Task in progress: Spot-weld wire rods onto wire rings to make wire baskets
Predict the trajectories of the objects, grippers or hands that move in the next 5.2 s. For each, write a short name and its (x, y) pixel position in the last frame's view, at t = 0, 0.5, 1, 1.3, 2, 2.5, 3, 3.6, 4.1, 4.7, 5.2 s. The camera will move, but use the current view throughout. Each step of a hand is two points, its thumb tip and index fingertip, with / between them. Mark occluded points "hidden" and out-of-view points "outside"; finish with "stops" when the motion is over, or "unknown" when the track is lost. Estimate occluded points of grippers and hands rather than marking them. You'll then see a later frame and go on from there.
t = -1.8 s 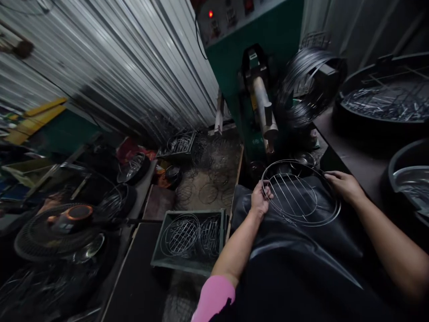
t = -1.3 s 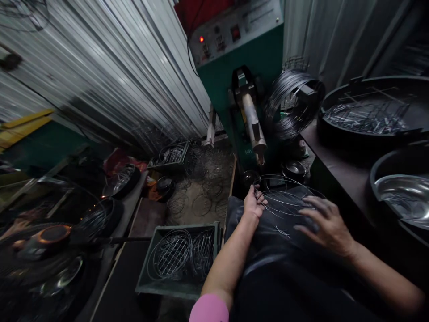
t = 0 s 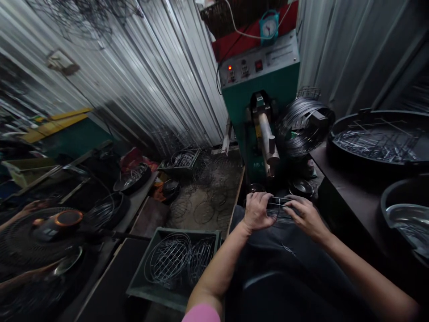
round wire basket with grid base: (280, 209) (275, 208) (276, 199) (277, 192) (277, 186) (278, 185) (276, 186) (278, 187) stops
left hand: (275, 217)/(276, 197) (269, 215)/(268, 195) (270, 205)/(266, 196) (271, 198)/(267, 191) (270, 191)/(267, 185) (270, 189)/(268, 183) (269, 188)/(267, 182) (269, 189)/(268, 182) (274, 193)/(267, 181) (274, 191)/(265, 183) (274, 190)/(264, 184)
right hand: (286, 207)/(284, 207) (285, 203)/(283, 202) (285, 195)/(283, 196) (286, 187)/(284, 189) (284, 181)/(283, 183) (284, 178)/(282, 180) (283, 177)/(282, 180) (283, 177)/(282, 180) (297, 186)/(299, 184) (298, 186)/(300, 189) (300, 184)/(300, 188)

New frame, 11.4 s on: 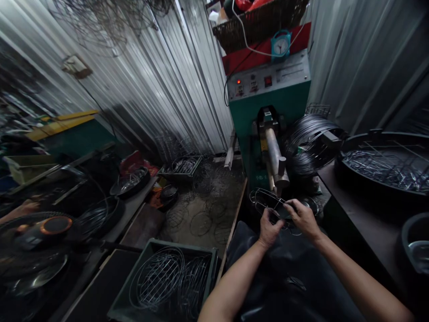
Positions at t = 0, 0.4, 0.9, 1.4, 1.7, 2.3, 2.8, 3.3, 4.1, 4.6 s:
round wire basket with grid base: (273, 208) (278, 208) (281, 213) (281, 210) (280, 209) (278, 208) (276, 206) (281, 209) stops
left hand: (284, 220)/(278, 215) (286, 217)/(279, 213) (276, 212)/(268, 210) (266, 203)/(261, 204) (265, 205)/(261, 206) (256, 201)/(256, 206) (286, 223)/(272, 212) (286, 216)/(279, 215) (295, 236)/(281, 217) (289, 222)/(275, 212)
right hand: (285, 203)/(285, 207) (285, 202)/(285, 203) (301, 215)/(299, 219) (285, 200)/(284, 203) (310, 219)/(308, 214) (290, 203)/(287, 204) (308, 218)/(305, 217) (294, 213)/(290, 214) (307, 227)/(306, 223) (294, 214)/(289, 213)

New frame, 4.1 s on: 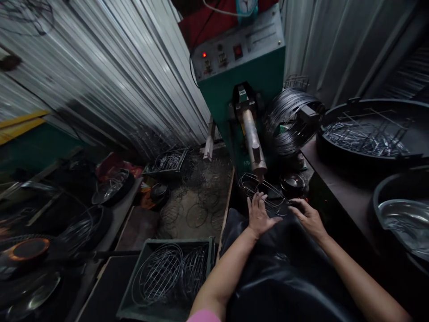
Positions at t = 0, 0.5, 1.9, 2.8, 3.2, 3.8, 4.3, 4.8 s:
round wire basket with grid base: (263, 194) (263, 195) (265, 195) (261, 194) (263, 206) (265, 214) (263, 216) (260, 218)
left hand: (280, 217)/(266, 201) (273, 205)/(260, 197) (253, 189)/(249, 189) (242, 196)/(245, 199) (241, 206)/(246, 209) (238, 205)/(246, 208) (253, 214)/(247, 210) (255, 220)/(245, 215)
right hand: (290, 207)/(290, 203) (276, 197)/(273, 197) (269, 186)/(270, 189) (286, 196)/(284, 182) (276, 200)/(273, 193) (278, 207)/(272, 206) (278, 214)/(280, 210) (277, 220)/(281, 214)

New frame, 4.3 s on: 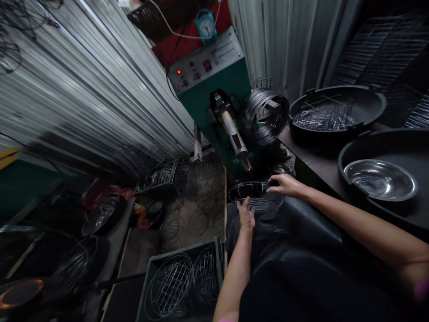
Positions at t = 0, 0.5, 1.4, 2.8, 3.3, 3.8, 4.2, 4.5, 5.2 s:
round wire basket with grid base: (255, 197) (253, 199) (254, 192) (248, 195) (256, 196) (261, 198) (257, 198) (256, 200) (253, 186)
left hand: (247, 197)/(242, 197) (249, 202)/(241, 201) (237, 192)/(239, 193) (254, 191)/(249, 189) unknown
right hand: (267, 191)/(267, 187) (266, 195)/(269, 190) (264, 186)/(262, 187) (271, 195)/(268, 196) (270, 199)/(268, 195) (272, 196)/(270, 194) (270, 190)/(267, 190) (269, 191)/(268, 192) (268, 180)/(261, 182)

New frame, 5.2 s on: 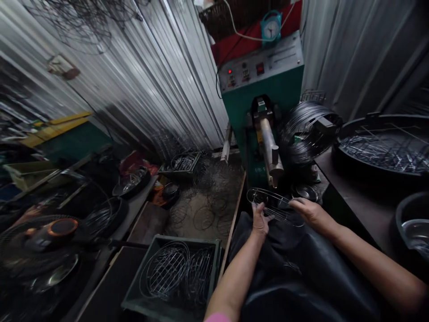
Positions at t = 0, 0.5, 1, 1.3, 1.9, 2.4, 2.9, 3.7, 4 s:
round wire basket with grid base: (275, 207) (273, 199) (275, 200) (275, 198) (278, 200) (281, 203) stops
left hand: (262, 204)/(259, 199) (265, 201)/(257, 193) (264, 199)/(260, 193) (260, 195)/(261, 194) (259, 195)/(263, 197) (255, 199)/(271, 203) (278, 208)/(274, 190) (269, 199)/(273, 186) (268, 198)/(271, 183)
right hand: (295, 207)/(286, 207) (298, 204)/(291, 202) (296, 201)/(289, 200) (288, 193)/(282, 194) (297, 196)/(292, 188) (298, 197)/(292, 194) (287, 193)/(283, 191) (283, 191)/(280, 188) (287, 195)/(285, 188)

